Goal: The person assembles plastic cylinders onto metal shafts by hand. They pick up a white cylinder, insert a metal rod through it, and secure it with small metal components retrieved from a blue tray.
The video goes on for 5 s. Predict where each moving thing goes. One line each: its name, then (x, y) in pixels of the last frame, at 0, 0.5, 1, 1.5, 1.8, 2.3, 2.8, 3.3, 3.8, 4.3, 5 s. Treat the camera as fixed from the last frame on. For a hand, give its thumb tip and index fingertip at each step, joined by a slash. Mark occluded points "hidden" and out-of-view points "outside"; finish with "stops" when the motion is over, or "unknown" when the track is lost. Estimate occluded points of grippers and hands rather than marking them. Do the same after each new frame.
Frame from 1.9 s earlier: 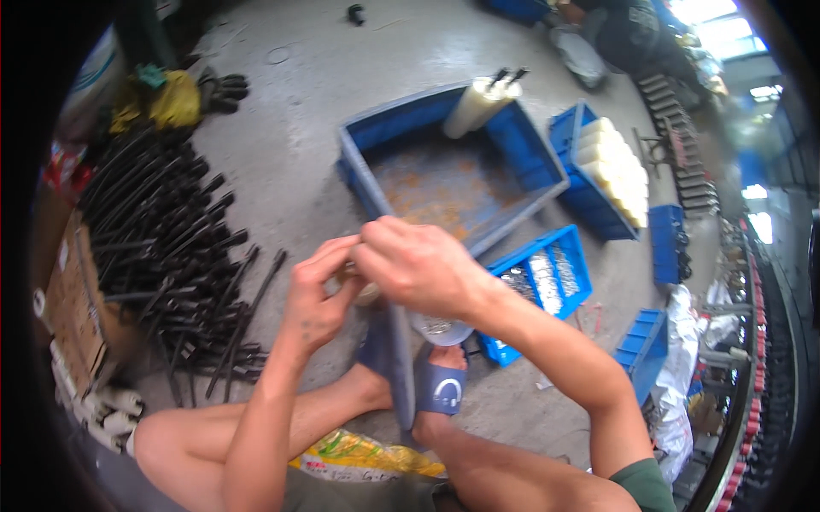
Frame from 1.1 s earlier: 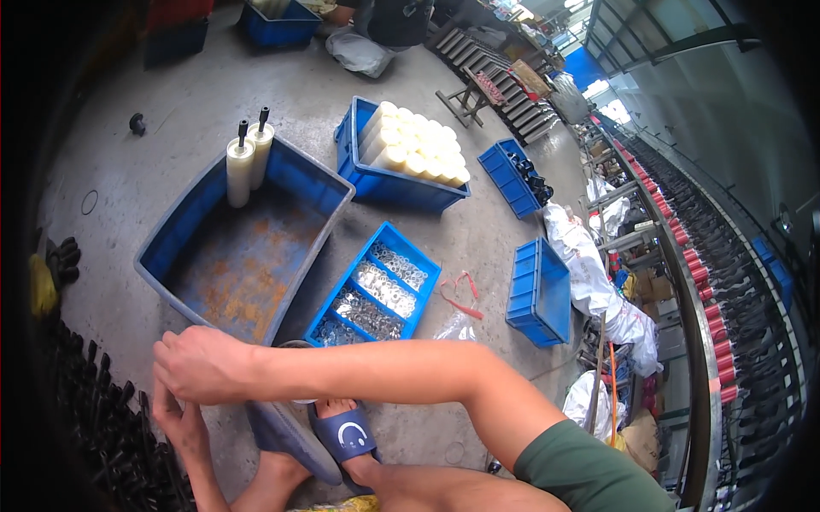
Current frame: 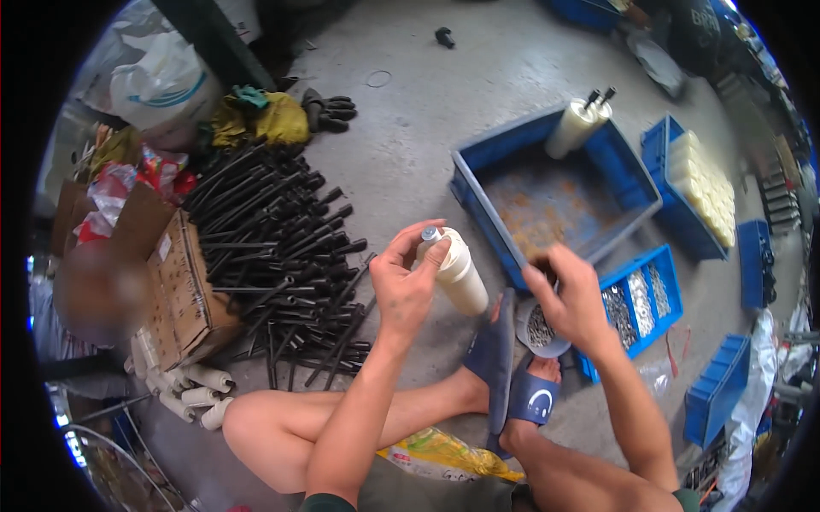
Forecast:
white plastic roller with metal shaft: (457, 273) (464, 302) (476, 305) (480, 295) (484, 294) (494, 296) (472, 292) (444, 298) (433, 301) (459, 302) (472, 295)
left hand: (445, 241)/(441, 225) (409, 229)/(434, 221) (425, 234)/(455, 222) (421, 229)/(435, 205) (426, 237)/(441, 213) (438, 247)/(451, 232) (399, 236)/(410, 208) (399, 240)/(396, 213) (376, 246)/(391, 224) (386, 262)/(426, 219) (437, 259)/(443, 221)
right hand: (524, 274)/(536, 269) (502, 373)/(504, 356) (504, 367)/(503, 348) (514, 353)/(517, 338) (519, 351)/(522, 335) (530, 346)/(534, 330) (515, 355)/(529, 338) (498, 379)/(504, 350) (485, 379)/(499, 349) (494, 352)/(497, 340) (509, 353)/(516, 333)

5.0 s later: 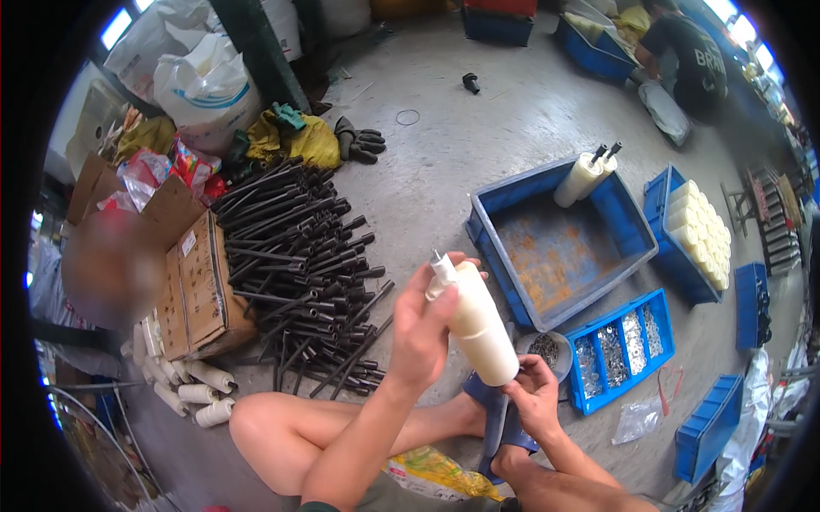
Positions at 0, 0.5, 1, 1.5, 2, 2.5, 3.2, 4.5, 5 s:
white plastic roller with metal shaft: (477, 324) (500, 312) (465, 305) (457, 294) (472, 308) (465, 316) (470, 322) (205, 273) hidden
left hand: (452, 288)/(459, 257) (457, 289)/(481, 286) (449, 295)/(466, 286) (452, 278)/(452, 269) (489, 307)/(484, 289) (501, 311)/(500, 292) (511, 312)/(498, 288) (153, 284)/(156, 289) (157, 242)/(146, 232)
right hand: (504, 380)/(512, 363) (520, 325)/(526, 303) (457, 307)/(455, 291) (493, 334)/(499, 309) (499, 305)/(489, 291) (511, 301)/(499, 297) (507, 304)/(516, 301) (560, 281)/(566, 299) (576, 224)/(594, 219)

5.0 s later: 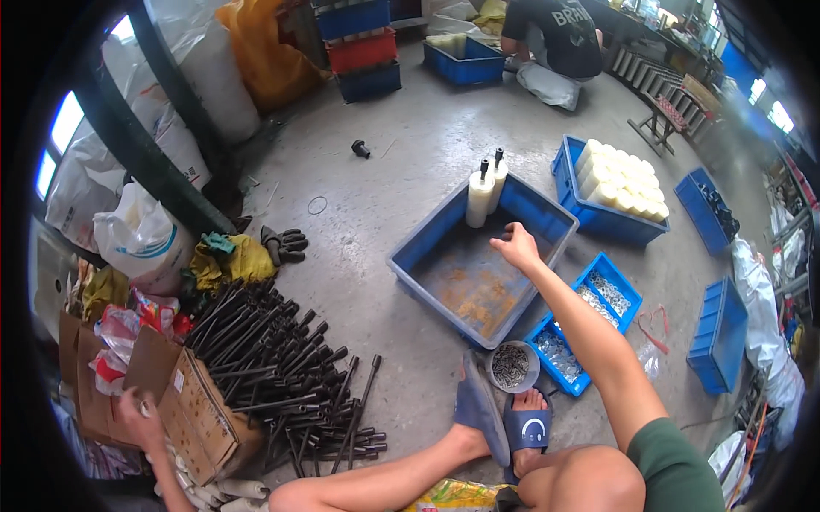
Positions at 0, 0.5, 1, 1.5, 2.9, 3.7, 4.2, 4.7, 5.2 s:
white plastic roller with metal shaft: (479, 198) (471, 208) (476, 201) (396, 332) (445, 372) (442, 366) (438, 364) (446, 364) (437, 368)
small silvery spacer sleeve: hidden hidden hidden hidden hidden (579, 302) (583, 303) (486, 355) (459, 358)
left hand: (151, 390)/(138, 384) (329, 418)/(316, 406) (402, 254)/(401, 247) (348, 366)/(360, 348) (462, 374)/(444, 359) (459, 367)/(436, 360) (459, 365)/(434, 358) (477, 370)/(449, 355) (473, 364)/(451, 344)
right hand: (492, 240)/(507, 227) (458, 229)/(479, 220) (450, 234)/(470, 214) (389, 380)/(403, 329) (462, 378)/(459, 367) (579, 308)/(577, 295) (583, 310)/(583, 299) (487, 365)/(484, 346) (466, 367)/(452, 353)

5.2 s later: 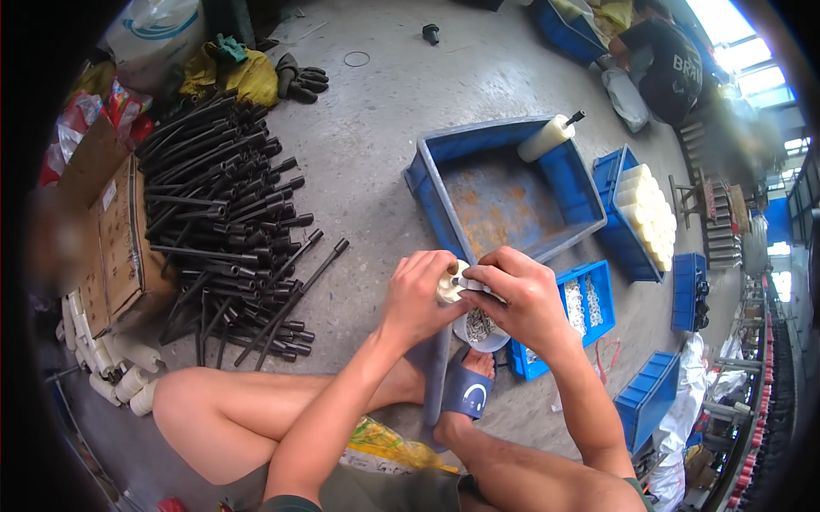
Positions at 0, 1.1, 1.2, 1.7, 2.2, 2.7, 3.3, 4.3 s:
white plastic roller with metal shaft: (450, 283) (445, 283) (444, 283) (443, 282) (442, 280) (431, 274) (436, 281) (437, 270)
small silvery spacer sleeve: (471, 283) (463, 277) (461, 276) (458, 274) (458, 276) (441, 271) (436, 274) (433, 264)
left hand: (469, 298)/(460, 263) (466, 286)/(467, 263) (465, 283)/(463, 263) (462, 281)/(466, 259) (458, 282)/(455, 269) (446, 277)/(450, 258) (438, 281)/(442, 259) (439, 272)/(438, 252)
right hand: (473, 297)/(470, 273) (470, 276)/(470, 268) (468, 275)/(468, 268) (464, 271)/(463, 263) (466, 275)/(463, 265) (449, 270)/(457, 263) (463, 265)/(482, 255) (524, 329)/(533, 329)

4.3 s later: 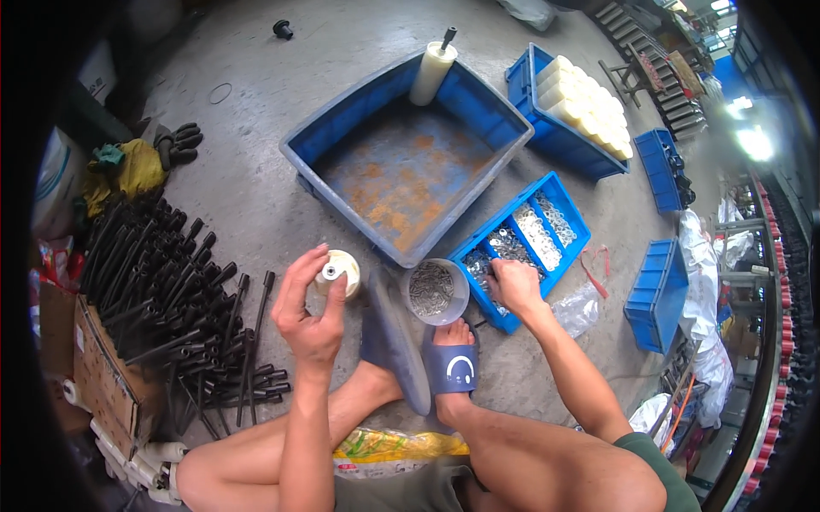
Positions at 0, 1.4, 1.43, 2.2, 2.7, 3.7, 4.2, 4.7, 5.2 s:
white plastic roller with metal shaft: (337, 275) (346, 278) (345, 278) (354, 281) (337, 278) (346, 275) (351, 268) (351, 275) (345, 281)
large blue bin with rusty bottom: (404, 156) (404, 156) (404, 156) (404, 156) (404, 156) (394, 148) (388, 137) stops
small silvery spacer sleeve: (331, 271) (350, 274) (350, 273) (364, 276) (340, 269) (350, 268) (357, 262) (364, 269) hidden
left hand: (341, 276)/(330, 257) (357, 282)/(347, 259) (356, 282)/(346, 260) (371, 284)/(362, 264) (346, 278)/(336, 258) (357, 277)/(346, 256) (362, 272)/(352, 251) (367, 279)/(359, 257) (370, 279)/(360, 258)
right hand: (488, 279)/(497, 275) (440, 293)/(442, 294) (440, 294)/(443, 295) (398, 275)/(399, 268) (439, 282)/(441, 273) (417, 231)/(415, 230) (413, 255)/(416, 232) (379, 270)/(379, 259) (369, 273)/(373, 262)

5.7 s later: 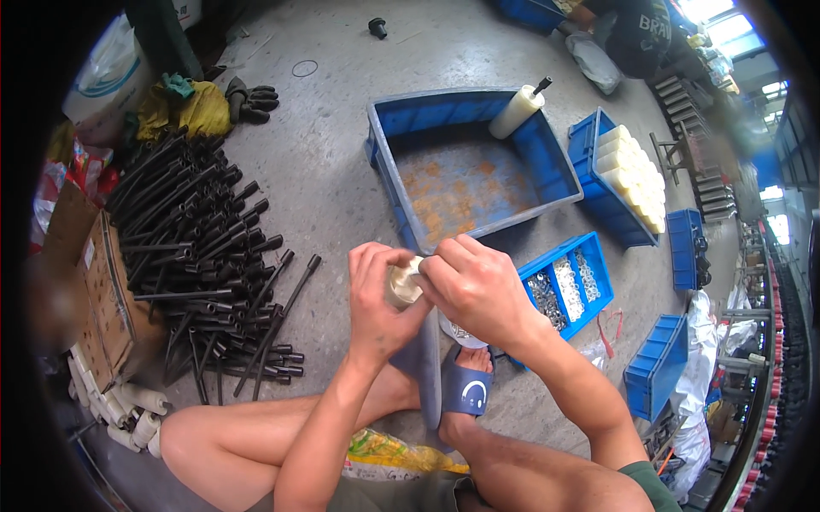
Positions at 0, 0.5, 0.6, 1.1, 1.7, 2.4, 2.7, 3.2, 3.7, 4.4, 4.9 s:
white plastic roller with metal shaft: (406, 282) (373, 277) (382, 274) (383, 264) (403, 263) (396, 246) (391, 244) (170, 259) hidden hidden hidden
white plastic roller with metal shaft: (516, 113) (516, 113) (516, 113) (516, 113) (516, 113) (516, 113) (516, 113) (516, 113) (512, 115) (554, 81) hidden
large blue bin with rusty bottom: (471, 168) (471, 168) (471, 168) (471, 168) (471, 168) (471, 168) (471, 168) (471, 168) (471, 168) (460, 112) outside
left hand: (422, 288)/(416, 262) (396, 274)/(381, 264) (407, 272)/(384, 243) (401, 259)/(386, 247) (416, 242)/(415, 216) (409, 232)/(394, 213) (416, 245)/(397, 215) (126, 271)/(112, 257) (173, 266)/(156, 241) (413, 150)/(398, 146) (618, 182)/(598, 149)
right hand: (434, 283)/(441, 279) (402, 274)/(397, 262) (407, 272)/(406, 263) (408, 266)/(406, 256) (406, 220)/(412, 216) (395, 230)/(406, 226) (381, 224)/(403, 228) (502, 148)/(506, 157) (476, 128)/(509, 137) (505, 97)/(530, 93) (465, 237)/(490, 203)

